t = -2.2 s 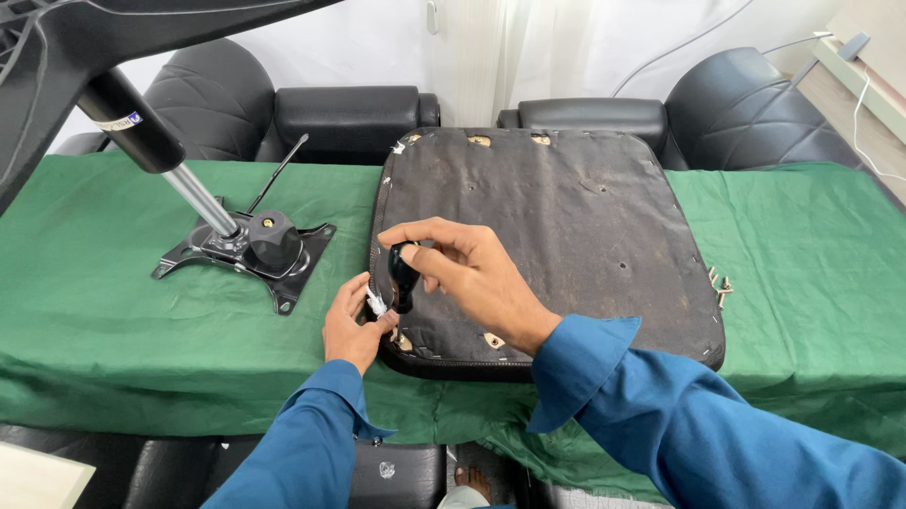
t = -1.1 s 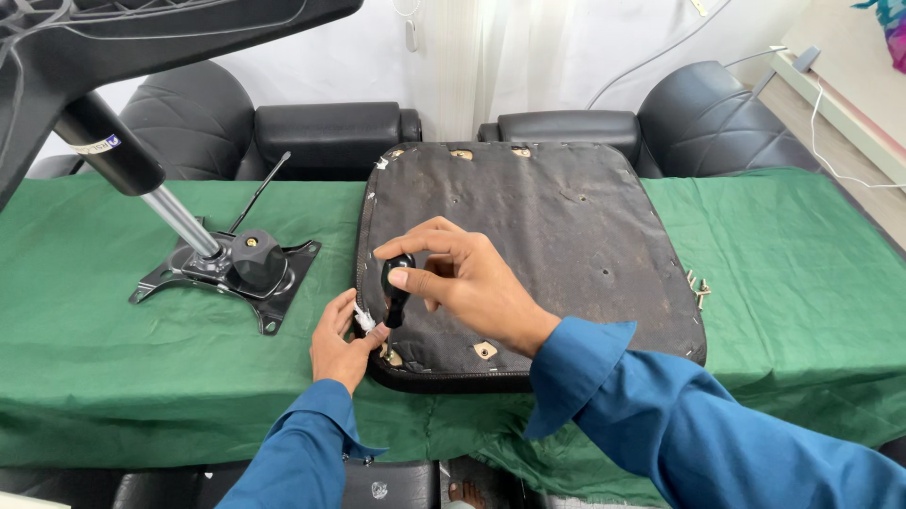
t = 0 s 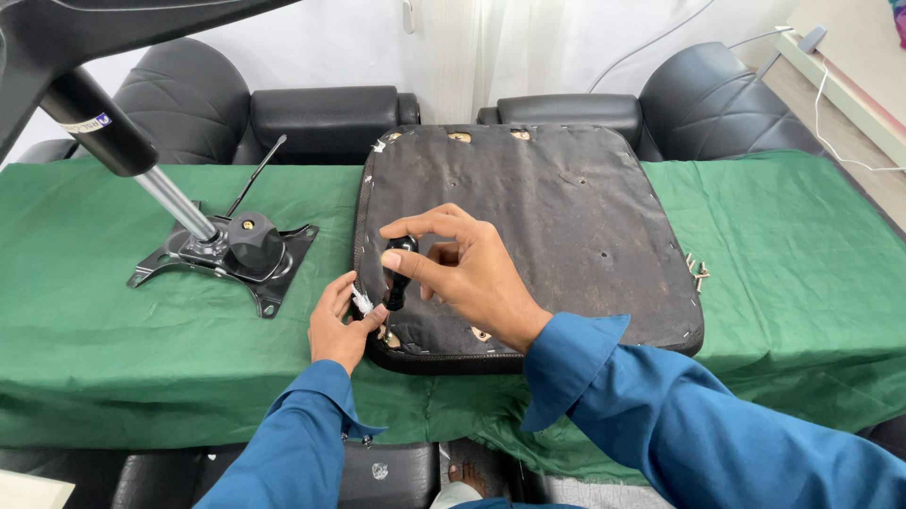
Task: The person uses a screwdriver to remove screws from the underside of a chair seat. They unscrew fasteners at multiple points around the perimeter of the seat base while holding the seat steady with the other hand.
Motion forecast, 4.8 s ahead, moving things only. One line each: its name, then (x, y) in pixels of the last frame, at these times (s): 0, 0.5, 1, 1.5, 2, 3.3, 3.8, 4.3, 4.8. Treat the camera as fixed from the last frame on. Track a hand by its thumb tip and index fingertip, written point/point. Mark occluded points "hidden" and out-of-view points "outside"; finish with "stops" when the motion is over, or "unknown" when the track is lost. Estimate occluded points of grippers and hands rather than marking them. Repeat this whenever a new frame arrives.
right hand: (389, 262)/(387, 240) (412, 253)/(389, 238) (405, 252)/(385, 231) (399, 252)/(385, 229) (386, 253)/(373, 233) (396, 247)/(382, 222) (395, 255)/(387, 237) (399, 252)/(390, 231) (406, 246)/(397, 227)

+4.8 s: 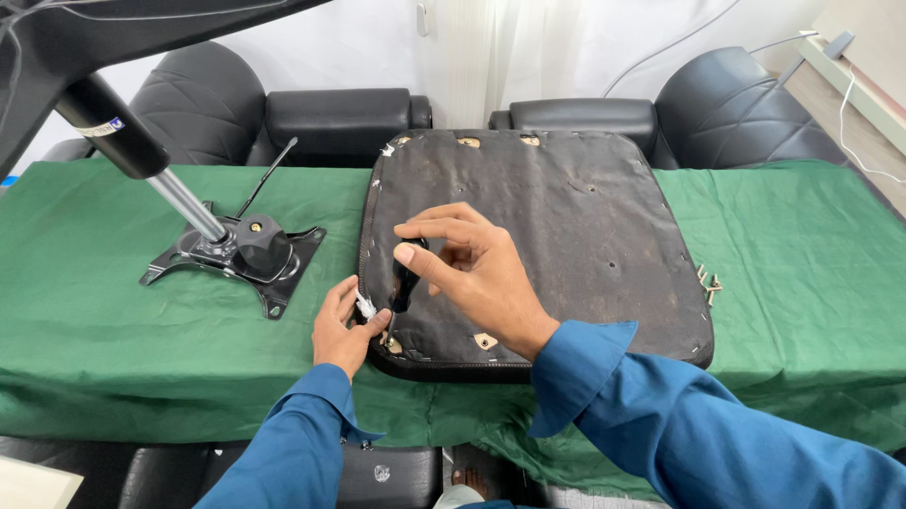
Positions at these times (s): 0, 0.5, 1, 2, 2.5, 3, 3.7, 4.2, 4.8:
black-handled screwdriver: (403, 283) (394, 284) (389, 284) (383, 281) (392, 285) stops
right hand: (406, 255)/(398, 235) (402, 256)/(384, 241) (393, 264)/(380, 236) (387, 258)/(376, 235) (385, 260)/(373, 242) (381, 268)/(369, 243) (384, 264)/(371, 231) (395, 249)/(370, 238) (385, 254)/(375, 232)

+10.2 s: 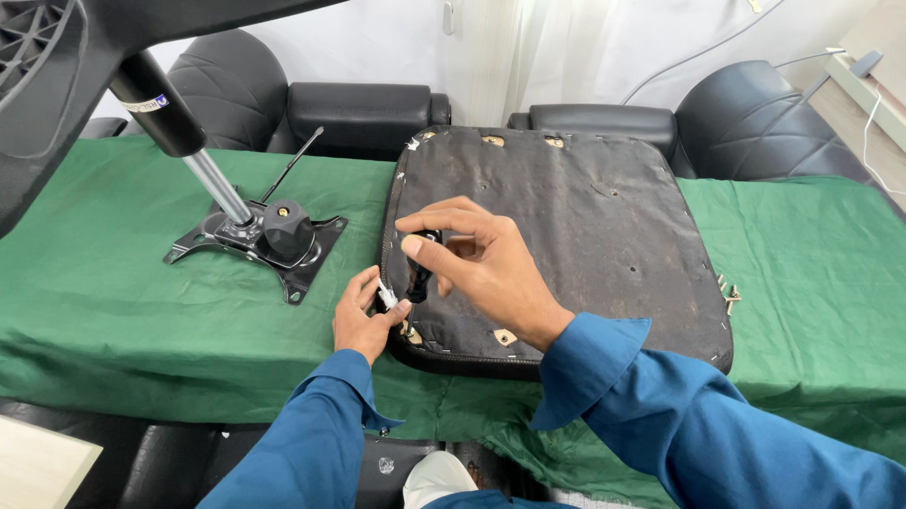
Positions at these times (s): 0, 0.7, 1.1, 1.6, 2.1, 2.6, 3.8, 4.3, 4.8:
right hand: (416, 250)/(404, 232) (410, 255)/(401, 239) (423, 240)/(405, 216) (414, 247)/(405, 225) (413, 242)/(403, 224) (413, 247)/(409, 223) (411, 245)/(405, 215) (417, 247)/(411, 226) (431, 233)/(411, 212)

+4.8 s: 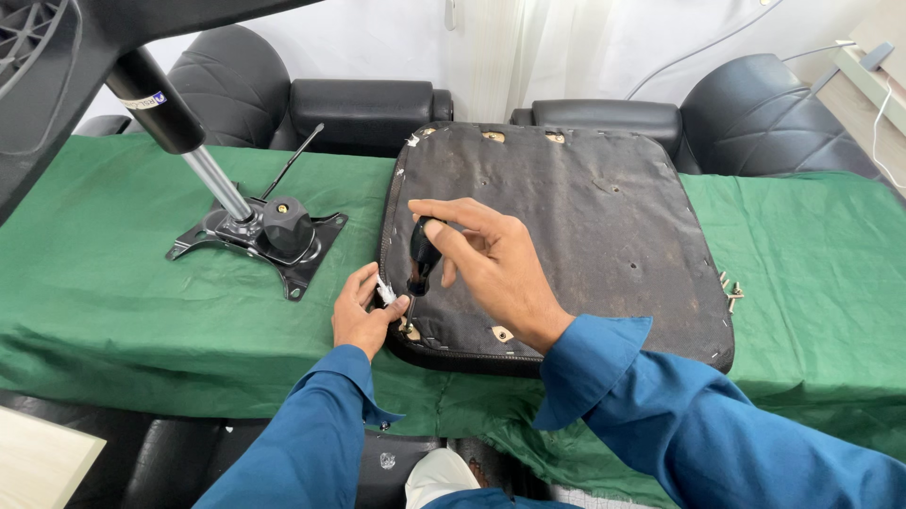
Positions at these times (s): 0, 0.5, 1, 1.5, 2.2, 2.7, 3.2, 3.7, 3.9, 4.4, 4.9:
black-handled screwdriver: (422, 264) (480, 226) (522, 234) stops
right hand: (428, 229)/(409, 208) (533, 174)/(529, 163) (555, 254)/(565, 244) (546, 247)/(561, 238) (399, 331)/(412, 315) (404, 337)/(395, 322) (400, 335)/(394, 324) (406, 332)/(396, 327) (408, 333)/(390, 321) stops

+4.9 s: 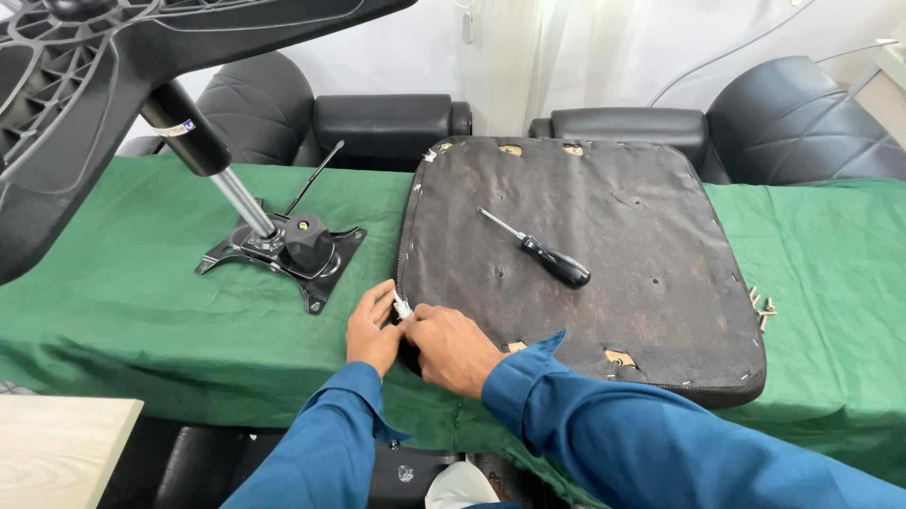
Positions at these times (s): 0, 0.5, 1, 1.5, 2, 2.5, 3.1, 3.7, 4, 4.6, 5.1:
black-handled screwdriver: (538, 250) (538, 250) (538, 250) (538, 250) (538, 250) (538, 250) (538, 250) (538, 250) (538, 250) (742, 239) (819, 313)
small metal screw: hidden hidden (474, 281) (572, 239) (640, 234) (670, 244) (767, 299) stops
left hand: (413, 319)/(390, 279) (409, 324)/(391, 281) (417, 321)/(391, 284) (419, 318)/(407, 281) (417, 311)/(423, 269) (428, 305)/(430, 266) (467, 279)/(440, 240) (471, 276)/(446, 239) (473, 275)/(446, 238) (468, 276)/(443, 237) (471, 276)/(441, 233)
right hand: (426, 352)/(413, 336) (426, 351)/(408, 344) (473, 278)/(472, 274) (572, 239)/(574, 233) (639, 235)/(641, 228) (668, 245)/(671, 240) (770, 298)/(774, 293) (772, 289)/(780, 276) (626, 240)/(635, 223) (737, 257)/(760, 255) (808, 339)/(840, 344)

